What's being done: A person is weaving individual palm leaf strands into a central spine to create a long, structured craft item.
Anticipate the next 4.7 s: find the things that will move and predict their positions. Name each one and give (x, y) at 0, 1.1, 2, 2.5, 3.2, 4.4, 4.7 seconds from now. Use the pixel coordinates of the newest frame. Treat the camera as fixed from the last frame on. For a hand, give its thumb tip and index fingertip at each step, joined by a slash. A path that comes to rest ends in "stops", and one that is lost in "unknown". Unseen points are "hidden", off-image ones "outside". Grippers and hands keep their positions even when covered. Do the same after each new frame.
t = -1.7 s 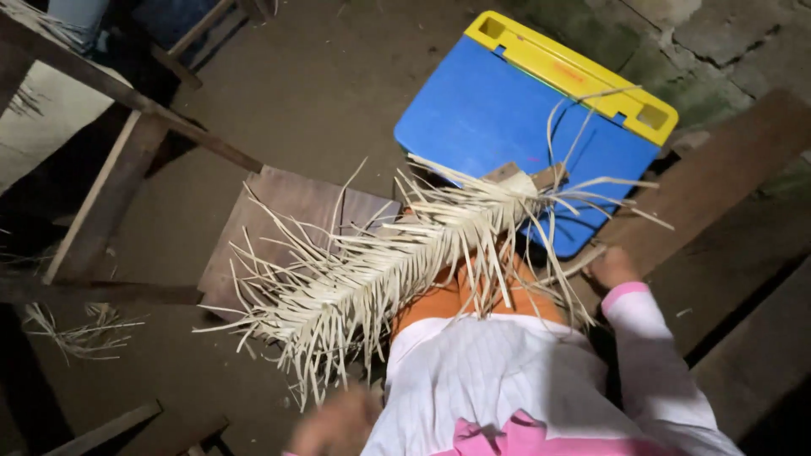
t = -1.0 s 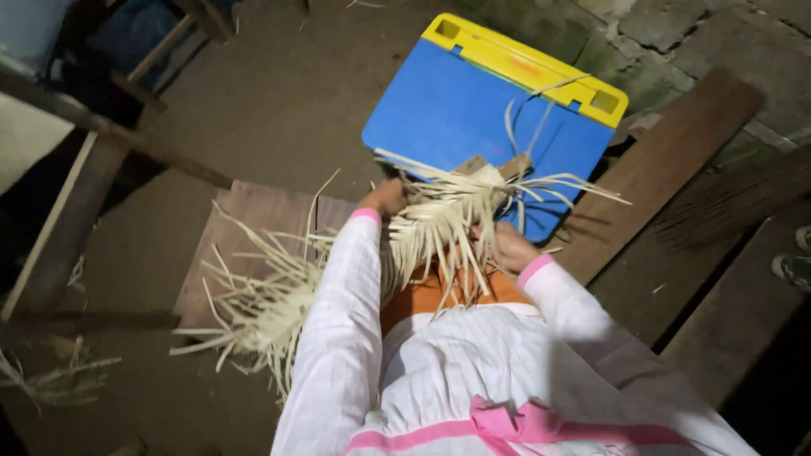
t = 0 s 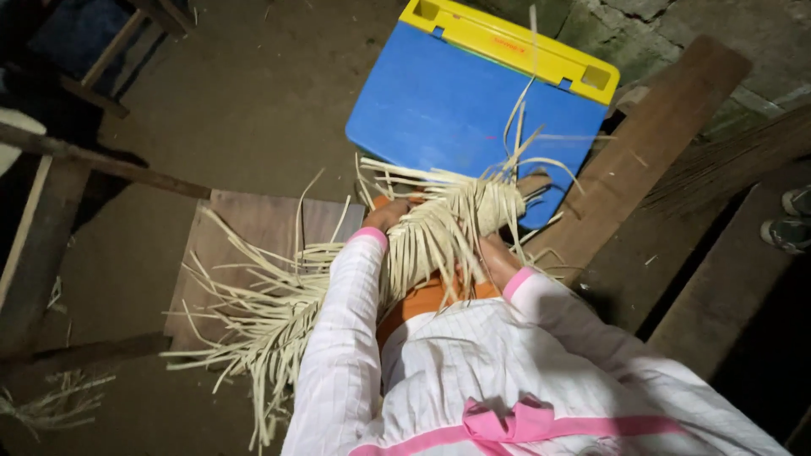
woven palm leaf braid: (390, 257) (374, 262) (367, 264) (363, 266) (372, 271) (400, 248) (404, 247)
left hand: (422, 222)/(417, 219) (478, 267)/(476, 240) (472, 303)/(486, 292) (469, 321)/(475, 307) (528, 287)/(516, 222) (486, 182)/(486, 172) (495, 171)/(488, 175)
right hand: (468, 245)/(470, 254) (502, 188)/(505, 182) (503, 193)/(494, 209) (492, 193)/(486, 198) (505, 195)/(505, 202) (518, 196)/(522, 186) (524, 188)/(522, 177)

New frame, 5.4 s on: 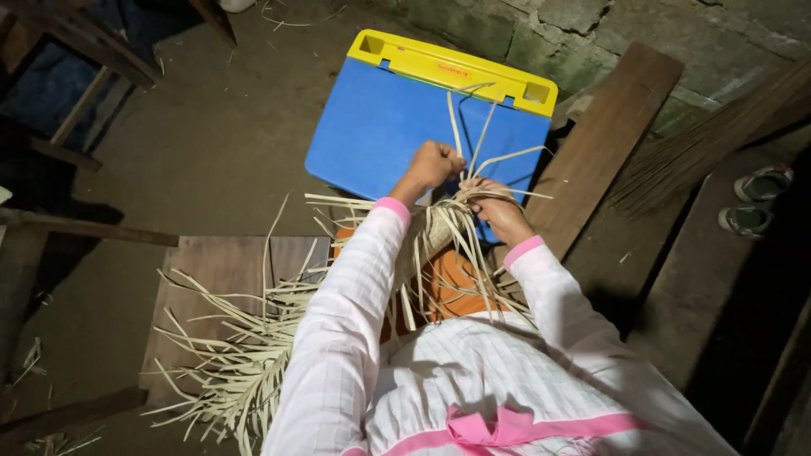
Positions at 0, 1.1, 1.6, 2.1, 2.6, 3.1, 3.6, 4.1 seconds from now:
woven palm leaf braid: (380, 279) (376, 271) (369, 269) (356, 284) (338, 285) (319, 300) (301, 308) (353, 282)
left hand: (463, 163)/(459, 168) (425, 21)/(427, 23) unknown
right hand: (463, 187)/(464, 189) (471, 197)/(469, 191) (467, 190)/(471, 190) (482, 201)/(481, 195) (499, 230)/(494, 227) (443, 213)/(435, 203) (485, 193)/(478, 188) (520, 141)/(516, 137)

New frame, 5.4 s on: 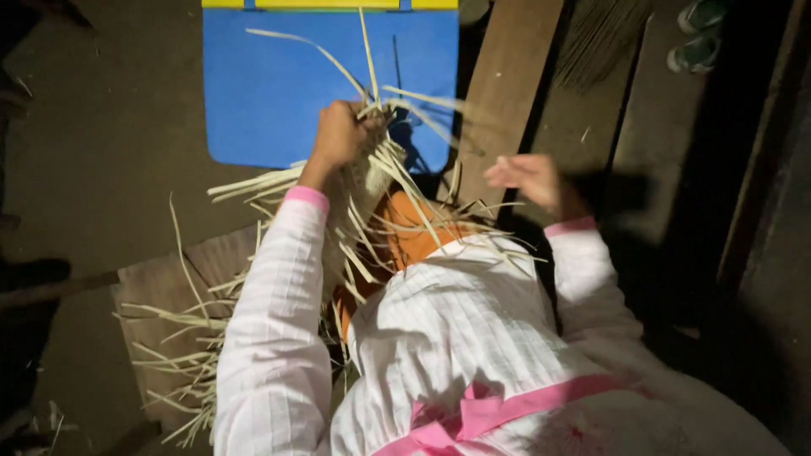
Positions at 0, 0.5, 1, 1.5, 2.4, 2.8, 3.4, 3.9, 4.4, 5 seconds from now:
woven palm leaf braid: (332, 247) (332, 253) (327, 255) (324, 249) (293, 270) (293, 270) (295, 278) (292, 275) (255, 303) (242, 319)
left hand: (383, 124)/(378, 128) (365, 116)/(366, 116) (360, 115)/(357, 121) (354, 112)/(356, 111) (393, 273)/(392, 248) (383, 245)/(385, 235) (409, 314)/(415, 298) (329, 307)/(334, 267) (304, 328)/(305, 311) (385, 315)/(389, 302)
right hand: (499, 156)/(486, 170) (536, 170)/(505, 158) (642, 118)/(629, 116) (627, 128)/(609, 124) (434, 210)/(423, 214) (421, 220)/(417, 219) (398, 113)/(390, 112) (369, 119)/(359, 112) (397, 152)/(403, 162) (330, 264)/(333, 266)

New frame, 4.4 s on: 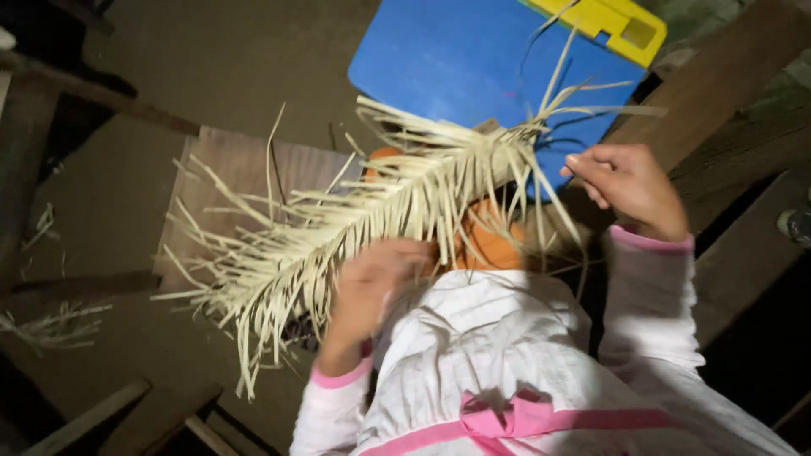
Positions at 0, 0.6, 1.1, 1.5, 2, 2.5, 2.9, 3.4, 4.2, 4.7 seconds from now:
woven palm leaf braid: (370, 218) (356, 219) (350, 217) (342, 226) (351, 226) (349, 222) (346, 216) (353, 221) (360, 214) (360, 214)
single palm leaf strand: hidden hidden hidden hidden hidden hidden hidden outside (295, 402) (298, 409)
left hand: (415, 266)/(423, 252) (465, 296)/(476, 288) (390, 259)/(385, 247) (347, 288)/(360, 293) (220, 371)/(234, 361) (369, 298)/(374, 291) (375, 264)/(375, 267) (333, 318)/(333, 304) (348, 299)/(345, 291) (349, 293)/(350, 291)
right hand: (571, 164)/(567, 176) (447, 224)/(445, 227) (489, 180)/(492, 183) (505, 158)/(498, 136) (374, 225)/(377, 220) (367, 203)/(369, 202) (368, 200)/(366, 196) (365, 218)/(363, 213) (352, 277)/(350, 271) (358, 289)/(363, 281)

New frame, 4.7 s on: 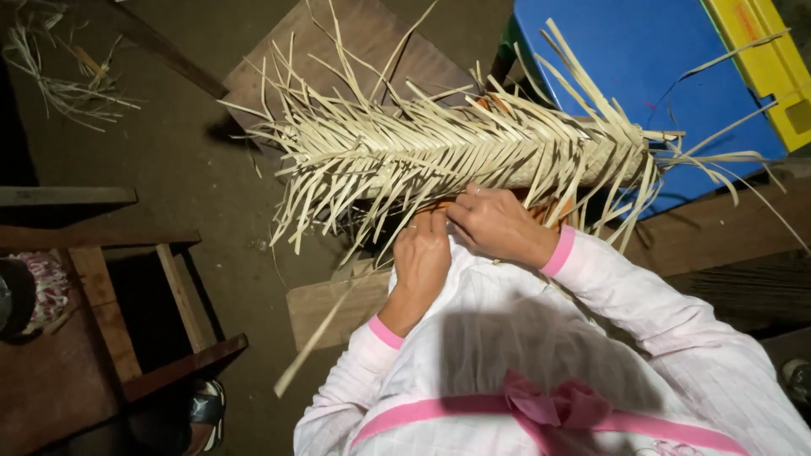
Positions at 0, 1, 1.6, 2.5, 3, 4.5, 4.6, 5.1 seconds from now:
woven palm leaf braid: (456, 152) (456, 152) (456, 152) (456, 152) (465, 162) (491, 145) stops
single palm leaf strand: (340, 304) (451, 238) (385, 192) (741, 118) (704, 97) (634, 216) (642, 220) (626, 132)
left hand: (439, 221)/(439, 220) (451, 245)/(458, 258) (607, 226)/(620, 209) (681, 128)/(666, 107) (692, 168)/(682, 172) (671, 194)/(650, 195) (680, 190)/(671, 185) (629, 130)/(638, 128)
right hand: (451, 221)/(457, 217) (465, 231)/(455, 220) (585, 233)/(569, 230) (695, 220)/(685, 214) (686, 195)/(671, 182) (620, 195)/(620, 191) (633, 181)/(628, 184) (628, 137)/(632, 127)

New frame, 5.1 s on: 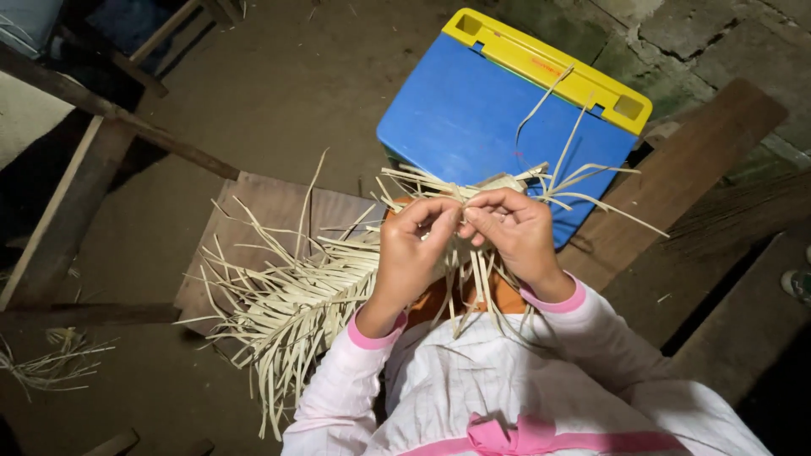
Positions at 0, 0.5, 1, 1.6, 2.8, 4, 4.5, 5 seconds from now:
single palm leaf strand: (461, 213) (457, 221) (454, 220) (500, 112) (487, 145) (473, 143) (506, 164) (549, 129)
left hand: (455, 216)/(460, 212) (452, 220)/(456, 224) (451, 221)/(455, 227) (298, 127)/(297, 128) (427, 137)/(427, 140) (454, 130)/(455, 131) (424, 143)/(456, 126) (357, 133)/(366, 138)
right hand: (468, 212)/(469, 202) (462, 219)/(459, 211) (471, 213)/(467, 215) (635, 136)/(648, 135) (582, 139)/(584, 139) (541, 155)/(543, 155) (569, 143)/(568, 143) (727, 144)/(753, 144)

